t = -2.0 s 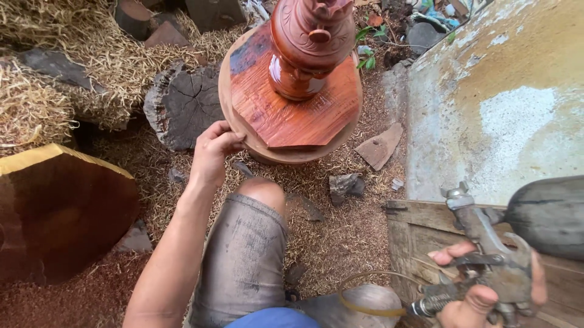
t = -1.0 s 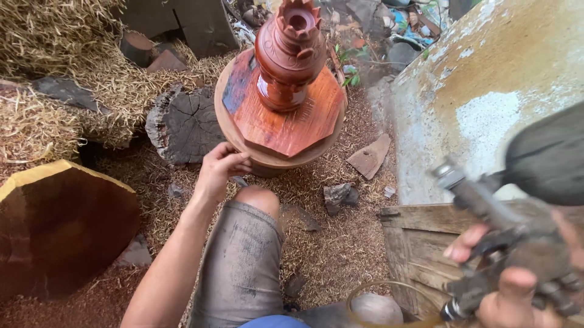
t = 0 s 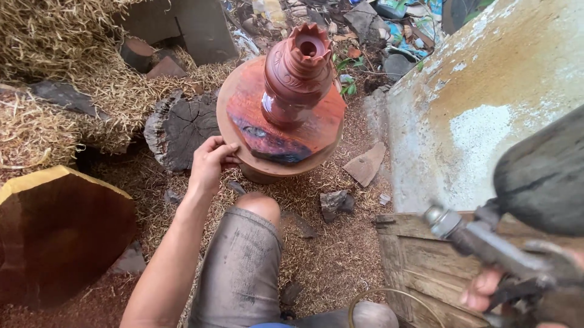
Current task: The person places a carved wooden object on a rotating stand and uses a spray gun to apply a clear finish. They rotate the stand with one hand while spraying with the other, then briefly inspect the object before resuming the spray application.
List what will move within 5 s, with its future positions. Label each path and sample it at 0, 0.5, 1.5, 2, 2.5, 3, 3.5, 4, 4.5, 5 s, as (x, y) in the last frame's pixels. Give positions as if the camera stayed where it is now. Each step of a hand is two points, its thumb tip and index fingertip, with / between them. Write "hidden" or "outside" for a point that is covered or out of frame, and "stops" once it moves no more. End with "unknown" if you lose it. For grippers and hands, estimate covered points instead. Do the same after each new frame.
metal spray gun with cup and hose: (520, 260) (531, 245) (528, 249) (527, 250) (543, 200) (525, 241) (536, 227) (557, 215) (546, 234) (520, 243)
left hand: (233, 144)/(234, 142) (240, 153)/(241, 155) (245, 161)/(242, 156) (244, 159)/(243, 157) (245, 158)/(242, 157) (222, 141)/(226, 142) (234, 149)/(236, 148) (243, 155)/(244, 159) (253, 166)/(253, 170) (239, 155)/(240, 157)
right hand: (538, 305)/(486, 287) (545, 286)/(504, 252) unknown

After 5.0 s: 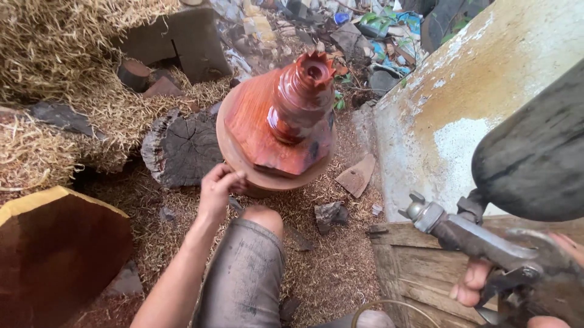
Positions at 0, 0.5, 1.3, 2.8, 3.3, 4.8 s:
metal spray gun with cup and hose: (511, 251) (520, 219) (547, 116) (555, 201) (527, 252) (410, 240)
carved red wooden vase: (302, 97) (309, 99) (294, 102) (297, 96) (290, 91) (297, 103)
left hand: (239, 171)/(240, 173) (234, 154)/(236, 153) (248, 185)/(247, 184) (220, 163)/(223, 156) (229, 169)/(230, 160) (239, 174)/(242, 175)

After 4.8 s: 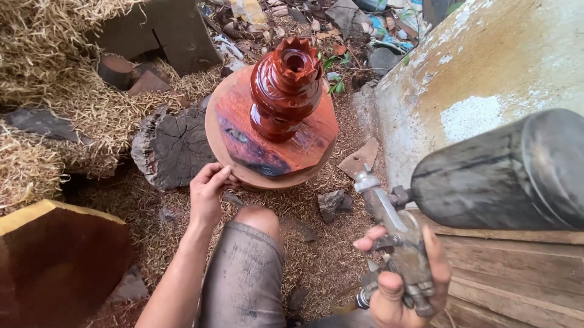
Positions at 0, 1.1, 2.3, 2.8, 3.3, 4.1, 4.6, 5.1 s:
metal spray gun with cup and hose: (408, 237) (427, 243) (404, 223) (418, 236) (419, 233) (441, 268) (500, 229) (504, 228)
carved red wooden vase: (285, 88) (282, 92) (276, 79) (279, 81) (280, 79) (272, 76) (283, 77) (283, 82)
left hand: (229, 170)/(233, 170) (232, 175)/(233, 170) (208, 158)/(216, 158) (207, 160)/(215, 158) (205, 154)/(213, 154) (208, 158)/(215, 158) (211, 165)/(222, 169) (207, 156)/(217, 160)
right hand: (388, 281)/(428, 237) (403, 284)/(456, 242) (395, 259)/(429, 221) (460, 234)/(394, 226) (408, 272)/(443, 233) (492, 257)/(424, 276) (542, 242)/(502, 257) unknown

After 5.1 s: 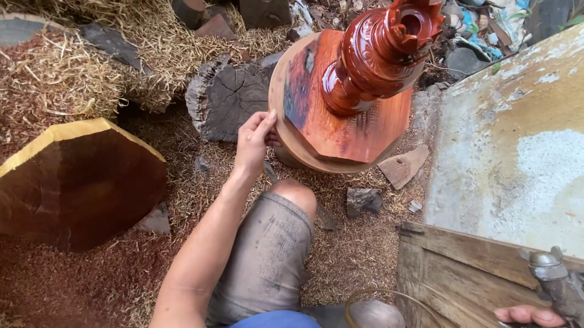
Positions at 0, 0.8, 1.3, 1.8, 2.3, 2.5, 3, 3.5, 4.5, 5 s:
metal spray gun with cup and hose: (559, 288) (564, 289) (563, 291) (567, 300) (564, 303) (564, 302) (563, 305) (567, 303) (552, 292) outside
carved red wooden vase: (376, 56) (375, 59) (376, 57) (385, 55) (384, 55) (385, 54) (380, 55) (383, 60) (371, 88) (361, 105)
round wooden turntable with octagonal top: (339, 102) (339, 99) (337, 95) (341, 95) (342, 99) (345, 100) (344, 102) (344, 101) (344, 100) (347, 78)
left hand: (270, 113)/(277, 121) (269, 109)/(275, 117) (283, 124)/(283, 135) (285, 123)/(287, 131) (277, 114)/(281, 122) (276, 114)/(281, 121) (274, 115)/(280, 120) (274, 114)/(279, 121) (280, 85)/(284, 93) (289, 71)/(288, 83)

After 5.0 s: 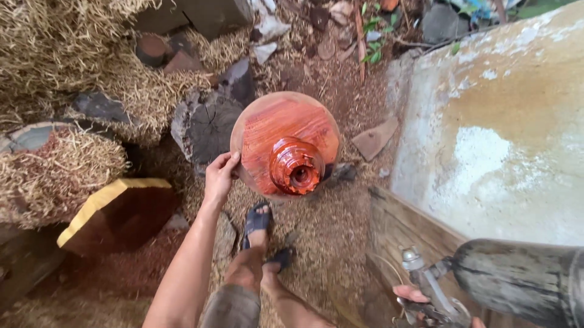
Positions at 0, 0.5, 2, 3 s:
metal spray gun with cup and hose: (446, 290) (455, 303) (427, 319) outside
carved red wooden vase: (297, 166) (300, 161) (275, 146) (281, 146)
round wooden turntable with octagonal top: (285, 144) (276, 146) (271, 165) (270, 161)
left hand: (236, 154)/(239, 156) (251, 196)/(251, 197) (252, 202)/(247, 189) (252, 203)/(251, 194)

